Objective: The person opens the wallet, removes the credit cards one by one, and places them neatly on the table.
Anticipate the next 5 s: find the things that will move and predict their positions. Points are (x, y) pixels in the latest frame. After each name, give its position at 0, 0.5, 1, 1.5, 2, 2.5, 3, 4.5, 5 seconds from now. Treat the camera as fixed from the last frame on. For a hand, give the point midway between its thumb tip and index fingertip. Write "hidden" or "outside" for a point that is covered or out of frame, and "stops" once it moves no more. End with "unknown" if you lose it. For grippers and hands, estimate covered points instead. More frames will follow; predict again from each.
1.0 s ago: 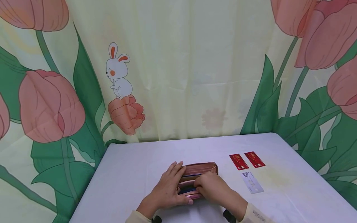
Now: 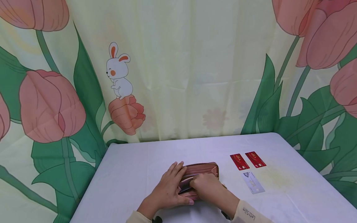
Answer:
blue VIP card: (188, 188) (189, 187) (200, 181) (232, 165) (265, 168) (272, 178) stops
right hand: (195, 189) (198, 186) (208, 181) (244, 167) (277, 170) (283, 181) (283, 184) (207, 174) (201, 178)

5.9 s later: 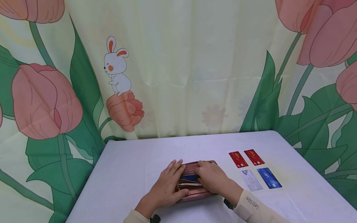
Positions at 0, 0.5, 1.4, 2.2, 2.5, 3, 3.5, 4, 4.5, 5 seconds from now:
blue card with silver stripe: (190, 178) (191, 179) (193, 173) (242, 165) (264, 183) (269, 206) (273, 213) (270, 210) stops
right hand: (199, 179) (199, 178) (203, 174) (252, 170) (272, 190) (280, 213) (283, 221) (285, 214) (258, 182) (219, 169)

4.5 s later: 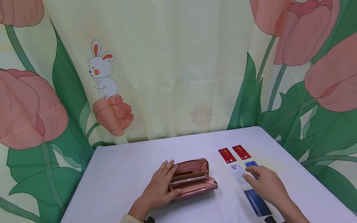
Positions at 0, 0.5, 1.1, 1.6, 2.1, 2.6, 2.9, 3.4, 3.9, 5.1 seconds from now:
red VIP card: (185, 173) (185, 173) (185, 173) (181, 176) (182, 179) (188, 170) (206, 166) (258, 174) (275, 194) (275, 196)
right hand: (246, 175) (209, 166) (191, 171) (189, 175) (190, 180) (195, 172) (214, 167) (268, 177) (286, 198) (270, 171)

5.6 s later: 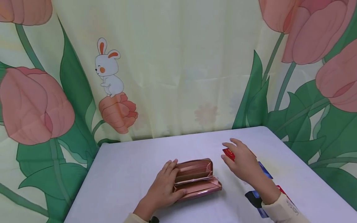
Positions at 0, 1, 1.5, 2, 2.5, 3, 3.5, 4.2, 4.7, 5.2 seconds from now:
left hand: (185, 181) (184, 188) (185, 186) (185, 186) (184, 186) (179, 181) (180, 182) (182, 181) (185, 185) (187, 187)
right hand: (225, 152) (194, 176) (194, 182) (192, 180) (194, 180) (195, 184) (196, 183) (194, 183) (198, 177) (196, 183)

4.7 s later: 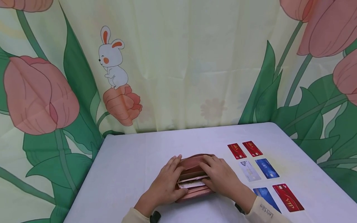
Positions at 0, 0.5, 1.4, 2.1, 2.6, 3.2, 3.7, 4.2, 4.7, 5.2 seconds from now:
gold card with black stripe: hidden hidden hidden (192, 177) (237, 173) (281, 204) outside outside outside hidden
left hand: (188, 180) (190, 182) (190, 176) (189, 173) (188, 173) (188, 173) (188, 173) (188, 174) (190, 173) (190, 178)
right hand: (202, 173) (200, 179) (200, 188) (202, 181) (242, 169) (288, 195) outside outside (274, 183) (230, 168)

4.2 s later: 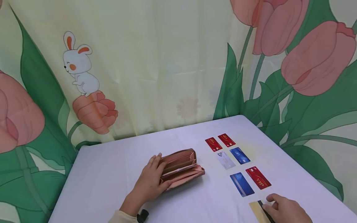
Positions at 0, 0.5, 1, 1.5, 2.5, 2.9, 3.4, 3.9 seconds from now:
pink zip wallet: (180, 170) (180, 170) (180, 170) (178, 170) (176, 164) (173, 167) (172, 170) hidden
left hand: (170, 172) (172, 171) (172, 176) (172, 174) (165, 166) (158, 165) (153, 163) unknown
right hand: (269, 209) (246, 167) (208, 160) (188, 167) (187, 160) (188, 157) (187, 156) unknown

